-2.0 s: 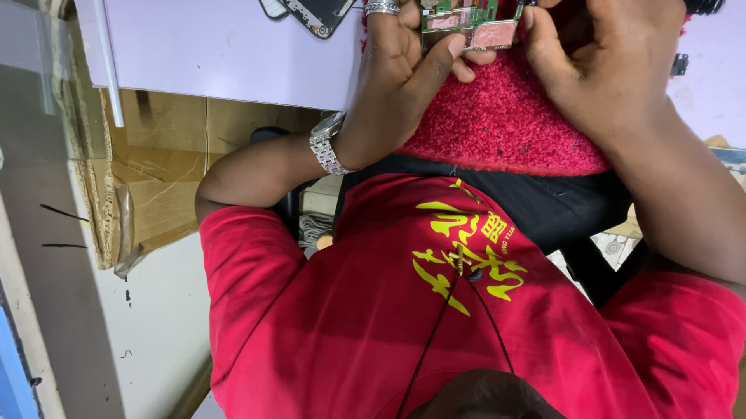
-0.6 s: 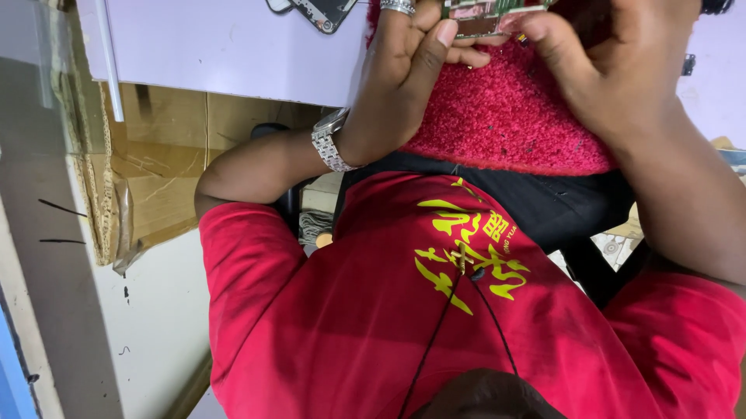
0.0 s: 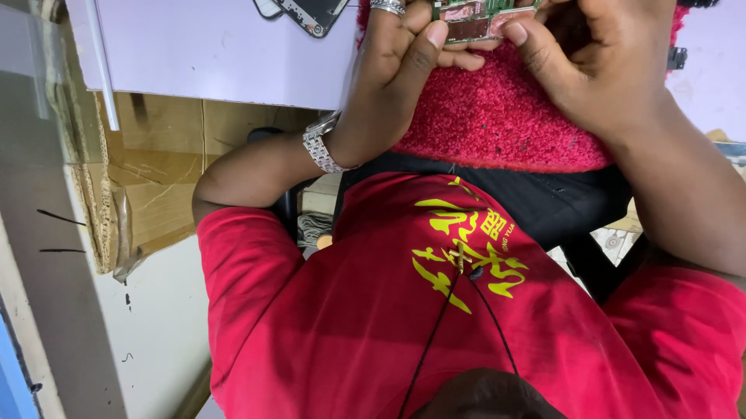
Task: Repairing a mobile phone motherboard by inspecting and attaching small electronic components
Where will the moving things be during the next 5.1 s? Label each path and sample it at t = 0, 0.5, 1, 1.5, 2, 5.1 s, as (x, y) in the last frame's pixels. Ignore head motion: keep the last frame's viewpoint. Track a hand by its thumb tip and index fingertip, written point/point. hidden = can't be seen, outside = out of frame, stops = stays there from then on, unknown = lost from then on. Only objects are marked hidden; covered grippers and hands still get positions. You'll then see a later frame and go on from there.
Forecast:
green phone motherboard: (484, 20) (499, 32) (451, 84) (492, 27) (489, 19) (497, 61)
left hand: (438, 24)/(440, 11) (453, 38)/(470, 5) (468, 53)/(466, 3) (471, 46)/(467, 16) (464, 35)/(455, 3) (472, 72)/(458, 55)
right hand: (512, 13)/(520, 18) (541, 45)/(546, 32) (501, 92)/(498, 102) (549, 21)/(534, 27) outside/(550, 13) outside

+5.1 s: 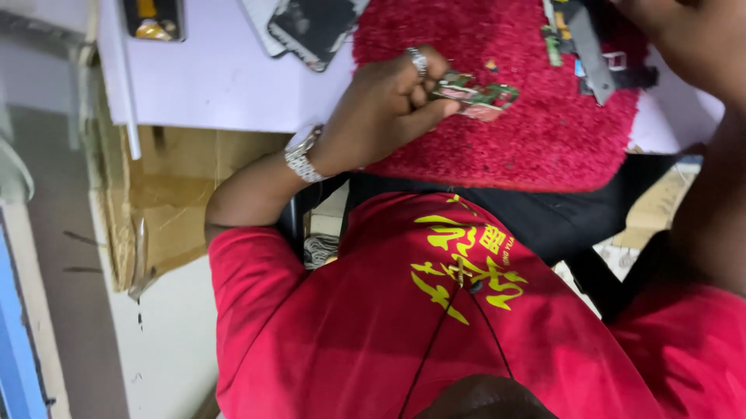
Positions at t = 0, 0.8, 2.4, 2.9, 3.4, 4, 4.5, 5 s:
green phone motherboard: (474, 97) (500, 76) (484, 39) (481, 41) (488, 51) (487, 51) (457, 46) (455, 48)
black and silver phone frame: (312, 28) (312, 28) (312, 28) (342, 25) (372, 22) (335, 28) stops
right hand: outside/(644, 7) (536, 75)/(567, 54) (509, 42)/(527, 43) (505, 47)/(524, 46) (526, 41)/(534, 48) (531, 37)/(532, 46) (595, 19)/(547, 19) (577, 43)/outside

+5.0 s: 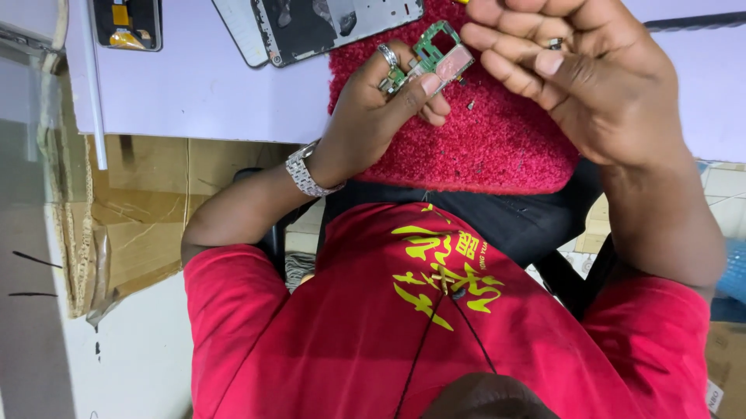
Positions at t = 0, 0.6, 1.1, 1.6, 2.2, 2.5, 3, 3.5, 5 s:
green phone motherboard: (429, 64) (428, 75) (452, 127) (444, 105) (435, 89) (440, 90) (425, 71) (418, 68) (440, 86)
tiny black camera module: (555, 45) hidden hidden hidden (477, 73) (485, 72) (545, 56) (503, 93) (489, 71)
left hand: (431, 81)/(421, 82) (431, 97)/(426, 90) (450, 132)/(440, 134) (440, 119)/(438, 113) (437, 103)/(435, 70) (440, 103)/(438, 64) (428, 87)/(408, 45) (409, 76)/(402, 55) (431, 96)/(429, 54)
right hand: (536, 61)/(514, 6) (504, 43)/(518, 43) unknown

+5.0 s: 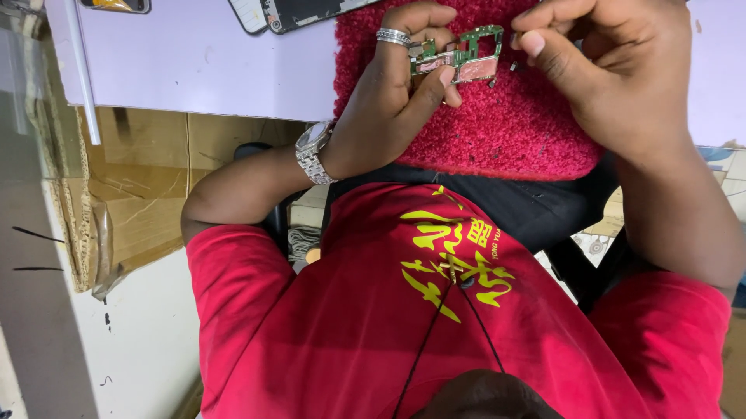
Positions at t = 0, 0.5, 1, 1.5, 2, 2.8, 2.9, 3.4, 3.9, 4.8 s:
green phone motherboard: (458, 58) (451, 61) (434, 68) (430, 66) (428, 68) (433, 73) (434, 75) (443, 80) stops
tiny black camera module: (515, 41) (488, 49) (473, 67) hidden hidden hidden hidden hidden hidden hidden
left hand: (447, 70)/(447, 20) (463, 68)/(470, 45) (466, 77)/(455, 37) (458, 71)/(438, 26) (457, 67)/(432, 24) (455, 79)/(435, 29) (454, 83)/(436, 33) (459, 90)/(433, 34) (456, 97)/(437, 56) (450, 91)/(441, 33)
right hand: (524, 27)/(524, 23) (494, 40)/(537, 16) (480, 68)/(517, 48) (483, 61)/(491, 48) (465, 75)/(476, 65) (474, 66)/(480, 70) (476, 65)/(482, 70) (484, 65)/(491, 74) (483, 68)/(494, 82) (475, 73)/(487, 67)

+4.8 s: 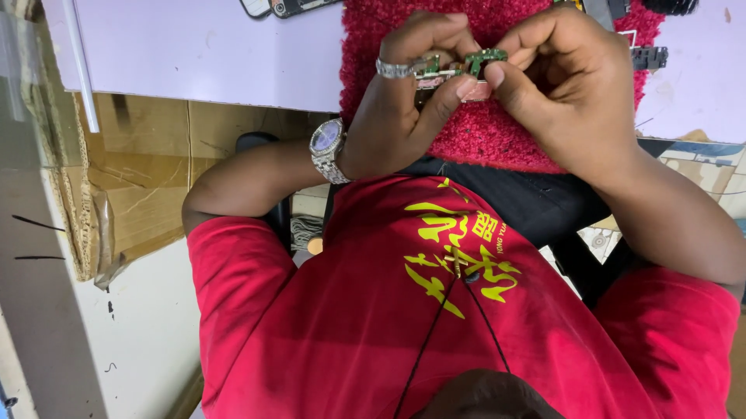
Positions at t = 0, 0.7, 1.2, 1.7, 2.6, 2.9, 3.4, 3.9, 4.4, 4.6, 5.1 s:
green phone motherboard: (459, 72) (478, 49) (464, 39) (464, 36) (482, 48) (476, 40) (478, 43) stops
tiny black camera module: hidden hidden (532, 59) (532, 59) (532, 59) (540, 62) (547, 48) (555, 33) (559, 31) (566, 31) (546, 44)
left hand: (464, 84)/(456, 21) (465, 71)/outside (446, 60)/outside (449, 55)/outside (470, 75)/(451, 5) (464, 67)/outside (465, 70)/(445, 1) (464, 67)/outside (467, 70)/outside (470, 70)/outside (465, 67)/outside
right hand: (489, 64)/(503, 58) (520, 34)/(536, 37) unknown

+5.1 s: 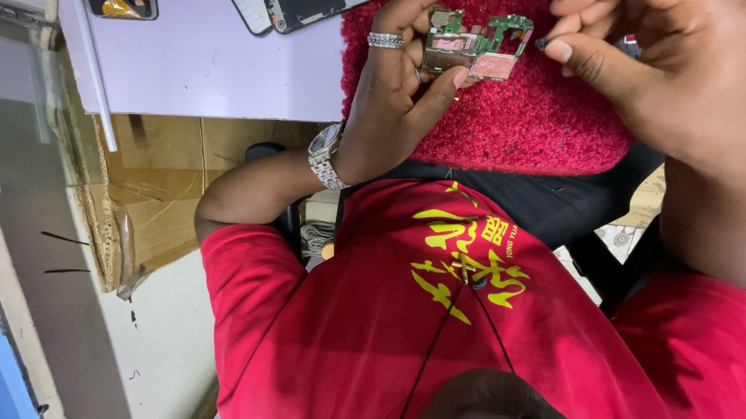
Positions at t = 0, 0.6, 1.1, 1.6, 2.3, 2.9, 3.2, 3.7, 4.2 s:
tiny black camera module: (542, 44) (522, 73) (528, 65) (566, 12) (533, 24) (525, 27) (523, 24) (525, 23) (522, 29)
right hand: (550, 43)/(562, 11) (522, 76)/(529, 37) (527, 68)/(543, 30) (573, 6)/outside (525, 16)/(543, 37) (523, 26)/(537, 23) (517, 26)/(542, 34) (515, 23)/(544, 28) (509, 27)/(548, 24)

